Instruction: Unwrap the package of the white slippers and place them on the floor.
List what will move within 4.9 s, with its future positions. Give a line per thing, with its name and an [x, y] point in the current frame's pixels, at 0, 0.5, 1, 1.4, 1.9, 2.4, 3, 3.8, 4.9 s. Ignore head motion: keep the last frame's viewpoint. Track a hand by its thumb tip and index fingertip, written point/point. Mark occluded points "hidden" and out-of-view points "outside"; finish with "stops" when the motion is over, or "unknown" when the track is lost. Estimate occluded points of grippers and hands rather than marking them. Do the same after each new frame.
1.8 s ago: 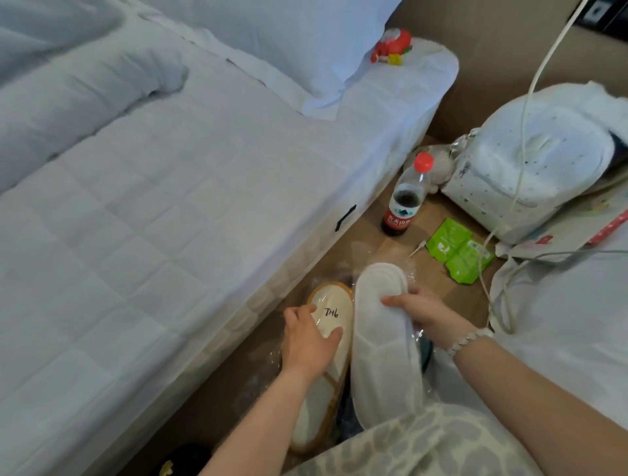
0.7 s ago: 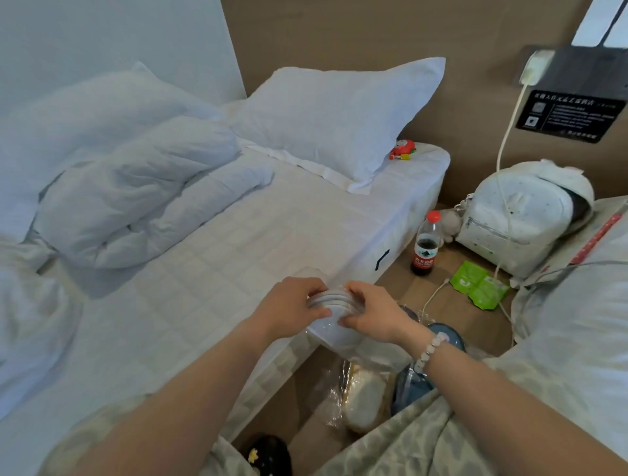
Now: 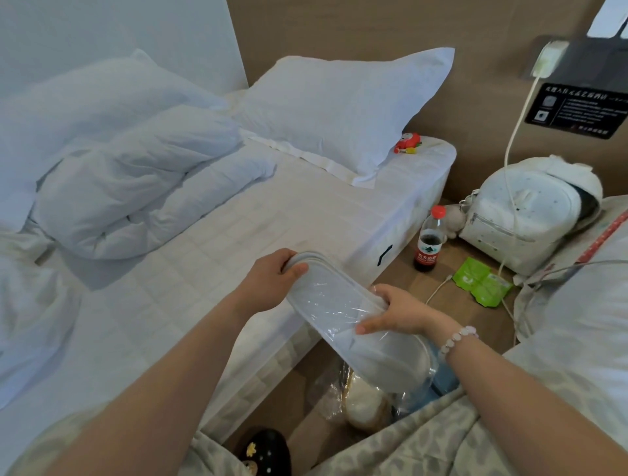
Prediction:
white slippers: [355, 322] [346, 320] [333, 303] [338, 307] [320, 293] [297, 257] [296, 270] [296, 269] [311, 303]
clear plastic wrapper of white slippers: [360, 327] [365, 335] [366, 339] [365, 342] [364, 342] [343, 261] [374, 262] [435, 284] [450, 277]
left hand: [303, 259]/[302, 264] [285, 257]/[287, 263] [308, 279]/[306, 267] [315, 277]/[312, 266] [291, 259]/[288, 253] [273, 255]/[268, 256] [268, 270]/[267, 268] [304, 271]/[297, 271] [314, 302]/[306, 295]
right hand: [353, 334]/[361, 304] [368, 344]/[369, 322] [365, 337]/[361, 320] [351, 341]/[347, 318] [352, 325]/[355, 309] [384, 261]/[381, 285] [401, 257]/[396, 274] [404, 271]/[403, 275] [412, 266]/[407, 296]

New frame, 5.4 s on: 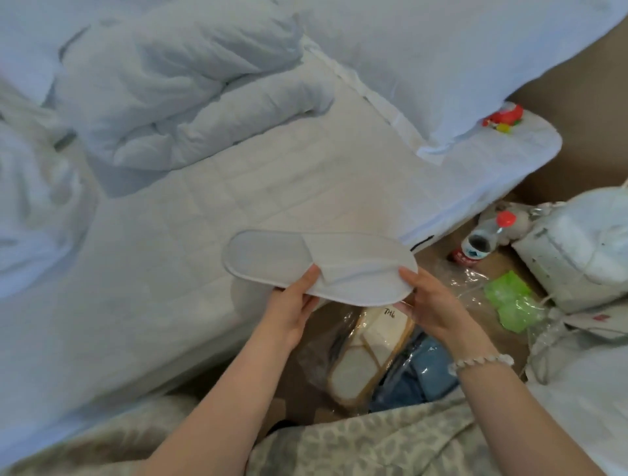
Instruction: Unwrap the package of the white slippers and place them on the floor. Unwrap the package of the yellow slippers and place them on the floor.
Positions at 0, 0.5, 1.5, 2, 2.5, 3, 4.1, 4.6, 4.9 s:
white slippers: [320, 266] [269, 379] [238, 401] [264, 387] [271, 388] stops
yellow-trimmed slippers: [371, 351] [371, 351] [371, 351] [371, 351] [402, 303] [398, 314] [415, 314] [421, 306] [403, 307]
clear plastic wrapper with black lettering: [365, 351] [365, 351] [365, 351] [365, 351] [400, 304] [395, 314] [409, 326] [415, 317] [403, 308]
left hand: [317, 269]/[311, 261] [259, 396]/[257, 381] [244, 413]/[237, 421] [258, 394]/[252, 425] [321, 318]/[311, 328] [363, 323]/[350, 323] [320, 366]/[324, 364] [347, 370]/[347, 372] [347, 353]/[342, 360]
right hand: [394, 270]/[387, 262] [341, 356]/[343, 358] [289, 371]/[310, 347] [322, 353]/[343, 337] [381, 315]/[417, 329] [375, 324]/[388, 329] [391, 341]/[399, 333] [389, 331]/[395, 323] [374, 331]/[378, 319]

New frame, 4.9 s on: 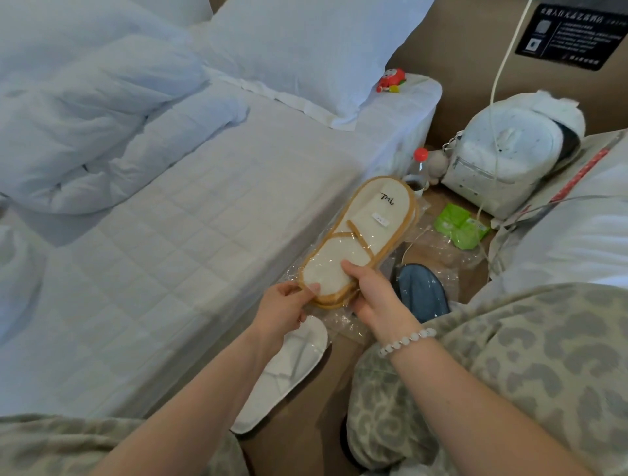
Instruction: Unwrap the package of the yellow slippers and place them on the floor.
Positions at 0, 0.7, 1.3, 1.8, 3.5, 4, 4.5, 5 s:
yellow-trimmed slippers: [358, 240] [351, 243] [327, 240] [305, 248] hidden [313, 314] [301, 326] [278, 343]
clear plastic wrapper with black lettering: [358, 240] [381, 219] [401, 236] [386, 240] [460, 216] [442, 230] [443, 231] [444, 236]
left hand: [318, 283]/[317, 292] [291, 289]/[289, 280] [261, 240]/[273, 239] [277, 258]/[266, 258] unknown
right hand: [339, 264]/[342, 259] [364, 231]/[370, 237] [371, 227]/[378, 239] [340, 246]/[347, 247] [450, 227]/[452, 227] [425, 251]/[425, 250] [440, 238]/[470, 238] [312, 315]/[328, 309]

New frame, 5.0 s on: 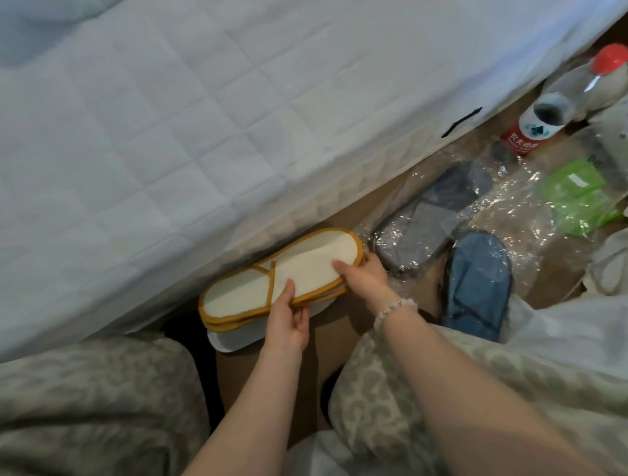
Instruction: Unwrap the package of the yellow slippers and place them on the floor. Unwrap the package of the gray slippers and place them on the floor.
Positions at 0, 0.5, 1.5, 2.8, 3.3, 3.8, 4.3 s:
yellow-trimmed slippers: [282, 278] [276, 287] [261, 295] stops
gray slippers: [430, 218] [430, 218] [425, 215] [416, 187] [386, 205] [375, 224] [354, 250]
clear plastic wrapper of gray slippers: [427, 218] [427, 218] [421, 217] [416, 193] [425, 171] [454, 164] [442, 174]
left hand: [297, 280]/[297, 283] [279, 303]/[275, 315] [349, 243]/[338, 251] [358, 255]/[356, 243] [317, 292]/[312, 258] [313, 276]/[294, 251] [327, 292]/[289, 255]
right hand: [331, 261]/[354, 256] [316, 269]/[343, 256] [396, 244]/[416, 260] [380, 251]/[372, 241] [399, 226]/[394, 214] [414, 224]/[412, 217] [410, 222]/[405, 213]

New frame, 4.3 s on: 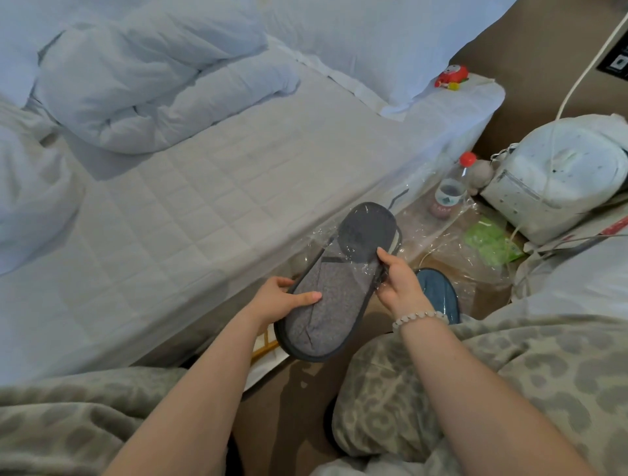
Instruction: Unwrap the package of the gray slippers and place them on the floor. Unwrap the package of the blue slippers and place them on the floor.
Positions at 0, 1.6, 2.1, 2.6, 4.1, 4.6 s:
gray slippers: [338, 282] [312, 293] [326, 288] [330, 283] [277, 315] [275, 309]
clear plastic wrapper of gray slippers: [388, 226] [453, 242] [451, 253] [451, 250] [465, 254] [465, 254]
left hand: [322, 294]/[293, 283] [323, 283]/[313, 282] [333, 283]/[325, 282] [337, 280]/[330, 279] [272, 312]/[259, 301] [268, 308]/[257, 295]
right hand: [370, 250]/[368, 249] [432, 246]/[431, 243] [429, 250]/[427, 258] [434, 232]/[446, 264] [318, 295]/[319, 311] [315, 290]/[323, 315]

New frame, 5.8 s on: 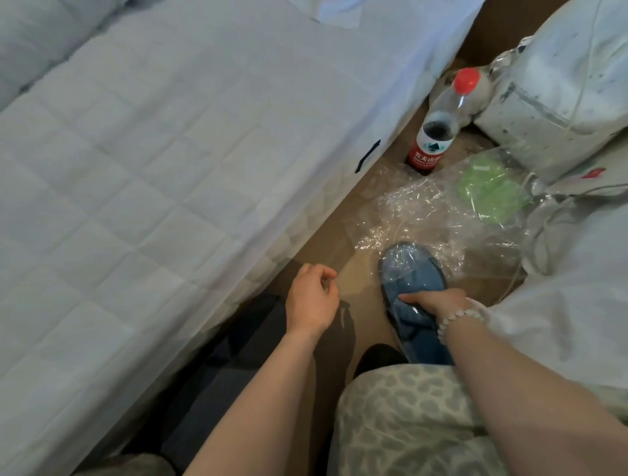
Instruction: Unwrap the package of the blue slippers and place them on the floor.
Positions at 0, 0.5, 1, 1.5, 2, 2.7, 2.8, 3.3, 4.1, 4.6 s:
blue slippers: [417, 304] [392, 264] [395, 236] [393, 270] [388, 273] [342, 309] [327, 311] [334, 249] [364, 194] [372, 179]
clear plastic wrapper of blue slippers: [417, 304] [392, 265] [394, 242] [389, 278] [384, 280] [340, 311] [324, 311] [338, 247] [368, 215] [377, 191]
left hand: [333, 277]/[336, 271] [333, 270]/[335, 265] [331, 260]/[329, 264] [313, 322]/[305, 322] [312, 317]/[315, 326] [274, 258]/[250, 245] [257, 231]/[223, 215] [300, 275]/[299, 269] [358, 302]/[312, 263] [363, 266]/[357, 267]
right hand: [393, 296]/[444, 303] [365, 240]/[397, 239] [381, 177]/[404, 188] [388, 199]/[406, 215] [386, 207]/[404, 223] [314, 276]/[334, 249] [297, 295]/[312, 258] [336, 246]/[382, 195] [343, 216]/[350, 215] [340, 217]/[353, 206]

